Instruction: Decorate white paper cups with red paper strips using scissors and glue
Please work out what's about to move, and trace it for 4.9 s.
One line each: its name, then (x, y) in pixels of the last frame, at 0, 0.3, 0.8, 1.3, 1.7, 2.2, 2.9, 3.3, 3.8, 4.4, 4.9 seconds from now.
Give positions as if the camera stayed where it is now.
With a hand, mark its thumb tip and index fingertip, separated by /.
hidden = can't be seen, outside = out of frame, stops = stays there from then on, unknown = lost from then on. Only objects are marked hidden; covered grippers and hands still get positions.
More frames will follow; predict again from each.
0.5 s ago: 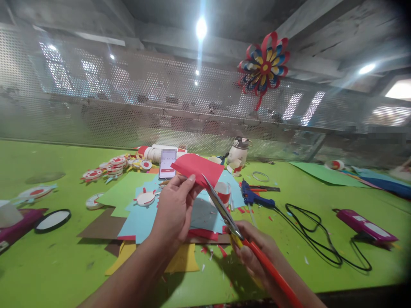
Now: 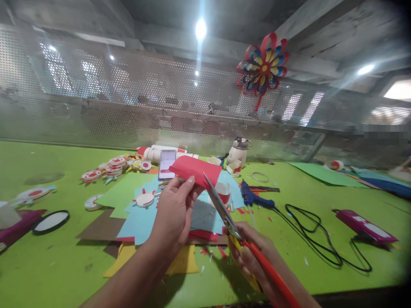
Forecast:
red paper sheet: (197, 170) (197, 167) (196, 168) (197, 169) (198, 165) (200, 171) (203, 170) (206, 172) (209, 165) (208, 170) (211, 171)
red and yellow handled scissors: (239, 240) (238, 241) (237, 242) (238, 243) (237, 242) (239, 245) (240, 247) (241, 248) (240, 249) (240, 252) (240, 253)
left hand: (198, 177)/(194, 178) (198, 177)/(194, 177) (198, 177)/(194, 178) (198, 177)/(192, 181) (197, 176)/(193, 178) (199, 175)/(196, 179) (199, 175)/(199, 173) stops
right hand: (239, 247)/(225, 241) (237, 247)/(223, 241) (237, 249)/(222, 239) (236, 249)/(223, 240) (236, 248)/(222, 242) (235, 251)/(223, 244) (239, 257)/(224, 246) (240, 260)/(223, 246) (240, 257)/(223, 245) (238, 258)/(222, 248) (238, 258)/(222, 251)

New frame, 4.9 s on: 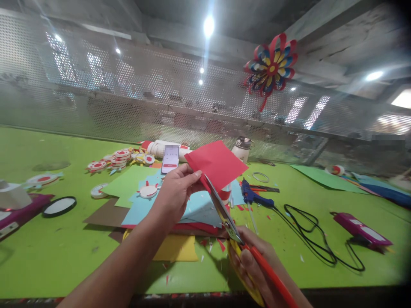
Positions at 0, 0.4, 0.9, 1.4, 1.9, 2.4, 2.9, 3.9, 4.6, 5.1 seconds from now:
red paper sheet: (216, 165) (220, 170) (221, 175) (226, 179) stops
red and yellow handled scissors: (240, 243) (240, 245) (242, 246) (244, 249) (245, 250) (246, 251) (246, 249) (242, 247) stops
left hand: (205, 172)/(206, 168) (205, 170)/(205, 173) (208, 173)/(202, 177) (209, 175)/(206, 179) (209, 177)/(207, 180) (209, 178)/(207, 181) (209, 178)/(206, 183) (207, 175)/(204, 179) (205, 173)/(199, 178) (204, 173)/(200, 177)
right hand: (238, 247)/(222, 241) (238, 250)/(225, 246) (242, 252)/(224, 245) (242, 255)/(226, 248) (240, 256)/(227, 250) (240, 258)/(229, 250) (240, 256)/(229, 250) (238, 252)/(226, 246) (236, 251)/(227, 247) (236, 255)/(226, 248)

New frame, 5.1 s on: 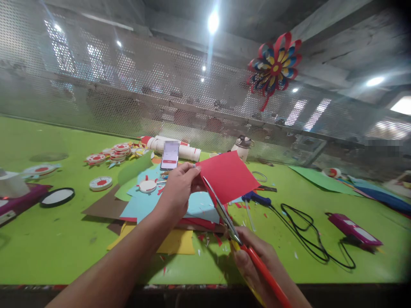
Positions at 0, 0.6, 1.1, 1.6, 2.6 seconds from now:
left hand: (204, 168)/(201, 172) (204, 169)/(201, 173) (205, 170)/(201, 175) (207, 170)/(204, 175) (210, 170)/(210, 177)
right hand: (234, 248)/(224, 243) (235, 247)/(226, 244) (233, 248)/(225, 242) (235, 245)/(225, 242) (242, 247)/(232, 248)

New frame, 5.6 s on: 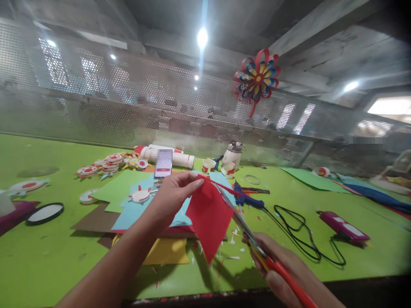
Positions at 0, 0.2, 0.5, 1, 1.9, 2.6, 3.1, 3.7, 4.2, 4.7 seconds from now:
red paper sheet: (209, 216) (209, 227) (210, 242) (208, 248) (205, 251) stops
red and yellow handled scissors: (254, 244) (255, 246) (256, 249) (252, 250) (248, 249) stops
narrow red paper strip: (223, 187) (237, 207) hidden hidden hidden hidden hidden hidden hidden hidden
left hand: (207, 182)/(205, 187) (210, 189)/(206, 195) (213, 197)/(210, 202) (217, 201)/(210, 205) (218, 203)/(209, 206) (216, 201)/(211, 206) (217, 202)/(211, 207) (215, 202)/(206, 208) stops

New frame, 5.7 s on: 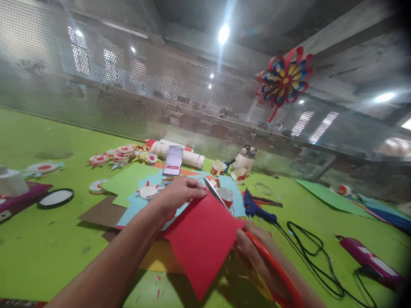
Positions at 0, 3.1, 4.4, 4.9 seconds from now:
red paper sheet: (202, 240) outside (189, 254) (186, 257)
red and yellow handled scissors: (244, 233) (249, 257) (256, 255) (256, 255)
left hand: (210, 193)/(203, 198) outside (194, 276)/(203, 264) (223, 228)/(222, 217)
right hand: (234, 230)/(221, 234) (239, 240)/(240, 244) (229, 222)/(233, 228) (232, 220)/(233, 228)

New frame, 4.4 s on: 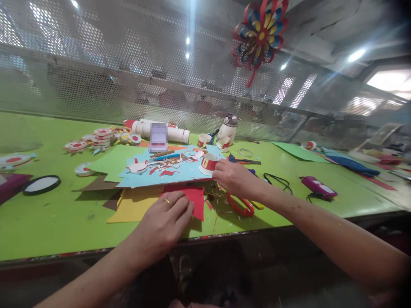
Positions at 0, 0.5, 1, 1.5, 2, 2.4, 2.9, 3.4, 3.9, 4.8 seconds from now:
narrow red paper strip: hidden (217, 167) (204, 155) (207, 161) (206, 162) (206, 162) (209, 163) (209, 164) (207, 164) (203, 166)
left hand: (188, 213)/(194, 206) (206, 175)/(206, 170) (205, 164)/(203, 171) (207, 165)/(206, 173) (210, 169)/(205, 175) (206, 167)/(204, 175) (208, 170)/(205, 177) (209, 170)/(203, 178) (201, 168)/(199, 175) (202, 162)/(203, 170)
right hand: (214, 177)/(218, 182) (212, 168)/(214, 176) (198, 157)/(200, 165) (209, 163)/(201, 162) (205, 165)/(201, 168) (204, 167)/(202, 172) (203, 163)/(204, 170) (215, 153)/(217, 160) (224, 146)/(219, 152) (203, 164)/(203, 176)

